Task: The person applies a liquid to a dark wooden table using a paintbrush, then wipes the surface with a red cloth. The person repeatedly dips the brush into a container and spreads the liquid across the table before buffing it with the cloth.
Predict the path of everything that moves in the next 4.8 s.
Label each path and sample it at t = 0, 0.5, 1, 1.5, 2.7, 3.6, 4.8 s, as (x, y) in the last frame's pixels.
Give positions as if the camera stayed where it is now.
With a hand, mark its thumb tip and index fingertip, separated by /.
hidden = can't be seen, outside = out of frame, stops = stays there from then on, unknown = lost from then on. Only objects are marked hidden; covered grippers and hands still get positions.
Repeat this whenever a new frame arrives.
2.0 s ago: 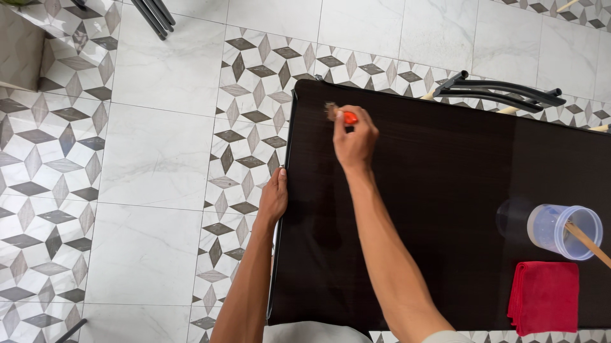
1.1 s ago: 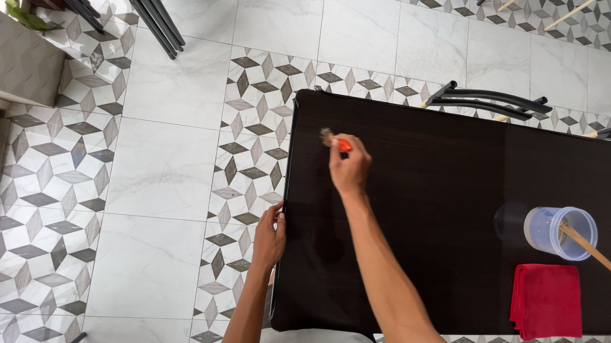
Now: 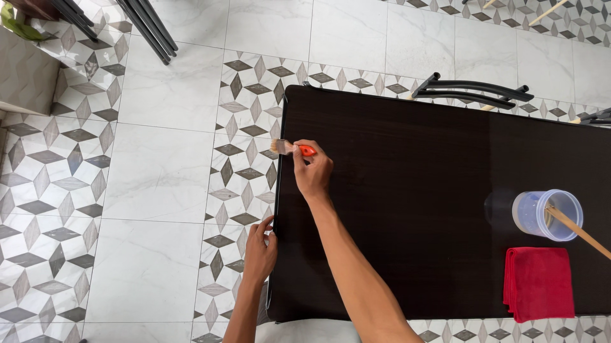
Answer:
small paintbrush with orange handle: (293, 149) (385, 179) (304, 167) (317, 168) (303, 159) (308, 220) (364, 193)
left hand: (272, 232)/(273, 215) (272, 236)/(273, 219) (270, 240)/(274, 224) (271, 241)/(275, 225) (267, 242)/(275, 232) (266, 239)/(272, 228) (268, 238)/(274, 226)
right hand: (295, 146)/(295, 144) (385, 178)/(385, 175) (308, 164)/(307, 162) (318, 168)/(317, 166) (303, 166)/(300, 159) (308, 227)/(306, 219) (369, 196)/(367, 191)

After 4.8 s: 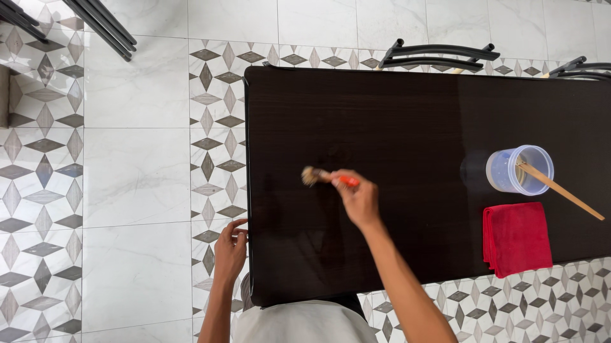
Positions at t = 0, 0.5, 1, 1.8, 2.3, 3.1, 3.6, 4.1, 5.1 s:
small paintbrush with orange handle: (329, 177) (334, 186) (348, 240) (366, 295) (478, 278) (492, 292) (417, 300) (476, 302) (486, 169)
left hand: (241, 233)/(247, 221) (239, 237)/(245, 225) (233, 266)/(241, 254) (236, 307)/(228, 291) (304, 305)/(297, 291) (303, 300)/(301, 288) (316, 297)/(324, 297) (319, 284)/(328, 286) (362, 262)/(367, 260)
right hand: (335, 180)/(333, 175) (336, 193)/(335, 185) (355, 246)/(352, 239) (372, 301)/(368, 292) (474, 283)/(478, 276) (491, 298)/(495, 292) (422, 306)/(419, 296) (481, 310)/(474, 302) (490, 172)/(485, 167)

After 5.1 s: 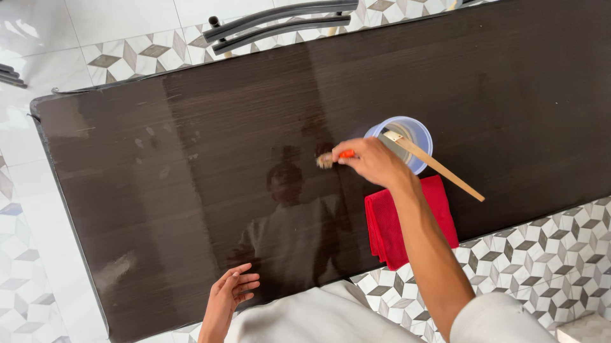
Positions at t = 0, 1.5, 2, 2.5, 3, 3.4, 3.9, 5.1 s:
small paintbrush with orange handle: (336, 157) (343, 169) (315, 34) (330, 159) (268, 69) (230, 92) (163, 202) (212, 150)
left hand: (236, 272)/(250, 265) (242, 288)/(255, 281) (243, 299)/(254, 290) (246, 287)/(258, 279) (236, 298)/(248, 289) (168, 262)/(178, 250) (122, 203)/(107, 178) (111, 206)/(91, 179)
right hand: (340, 161)/(336, 155) (343, 167)/(339, 165) (314, 39)/(309, 32) (334, 164)/(331, 152) (262, 69)/(261, 65) (227, 93)/(225, 88) (156, 208)/(155, 200) (207, 159)/(203, 150)

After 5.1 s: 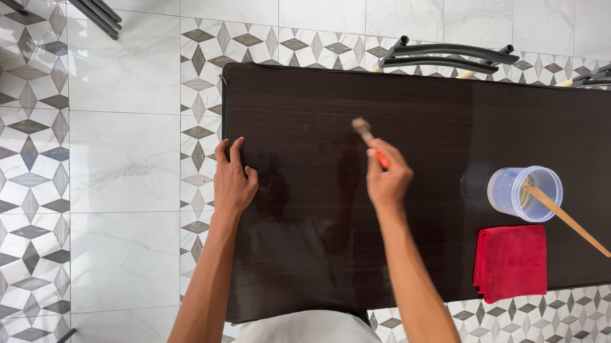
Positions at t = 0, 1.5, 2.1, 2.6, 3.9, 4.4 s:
small paintbrush with orange handle: (370, 142) (421, 173) (540, 199) (559, 200) stops
red cloth: (511, 262) (511, 262) (511, 262) (494, 243) (469, 245) (463, 243)
left hand: (246, 169)/(238, 138) (327, 260)/(338, 252) (399, 266)/(406, 261) (421, 266)/(428, 264) (476, 229)/(469, 236) (476, 230)/(468, 224)
right hand: (373, 149)/(374, 140) (421, 179)/(423, 169) (545, 207)/(539, 198) (514, 250)/(537, 240) (466, 257)/(477, 244) (456, 251)/(474, 232)

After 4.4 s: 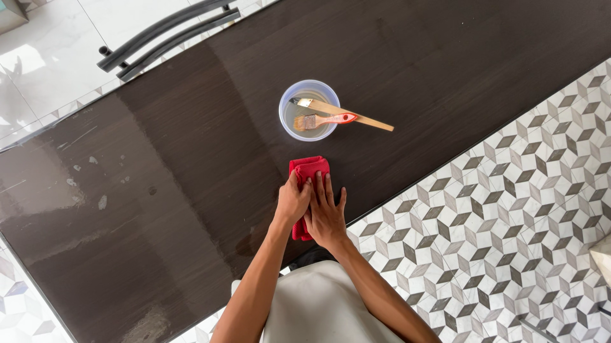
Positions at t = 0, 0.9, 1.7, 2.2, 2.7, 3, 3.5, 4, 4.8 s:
red cloth: (310, 197) (326, 193) (327, 191) (332, 191) (336, 193) (336, 193) (333, 195) (319, 196) (258, 197)
left hand: (307, 180)/(304, 177) (277, 213)/(285, 204) (293, 186)/(298, 177) (320, 203)/(322, 175) (318, 200)/(326, 178) (279, 225)/(286, 202) (239, 256)/(243, 236) (234, 259)/(236, 239) (217, 292)/(212, 273)
right hand: (302, 209)/(311, 182) (351, 198)/(350, 189) (317, 206)/(311, 187) (347, 192)/(348, 172) (332, 198)/(348, 166) (332, 191)/(345, 183) (326, 192)/(345, 176) (313, 200)/(316, 187) (262, 225)/(234, 211)

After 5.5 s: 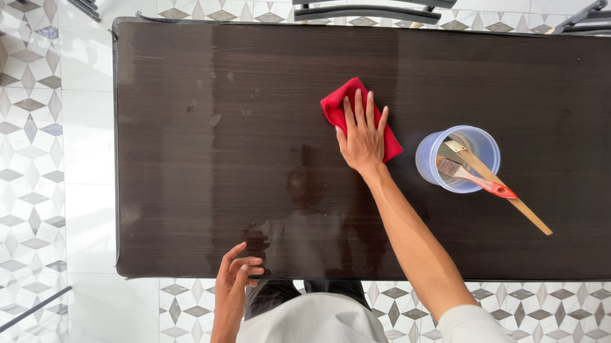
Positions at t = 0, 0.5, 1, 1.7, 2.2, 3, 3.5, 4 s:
red cloth: (361, 122) (336, 217) (339, 222) (314, 271) (271, 273) (260, 239) (222, 233) (188, 227)
left hand: (245, 263)/(245, 245) (252, 286)/(260, 276) (246, 291)/(236, 280) (225, 283)/(226, 269) (204, 296)/(199, 274) (172, 285)/(182, 266) (152, 285)/(167, 264) (131, 259)/(142, 244)
right hand: (335, 129)/(346, 97) (322, 237)/(318, 206) (328, 242)/(324, 214) (309, 291)/(294, 269) (269, 289)/(254, 270) (262, 251)/(237, 234) (227, 248)/(201, 235) (195, 241)/(168, 232)

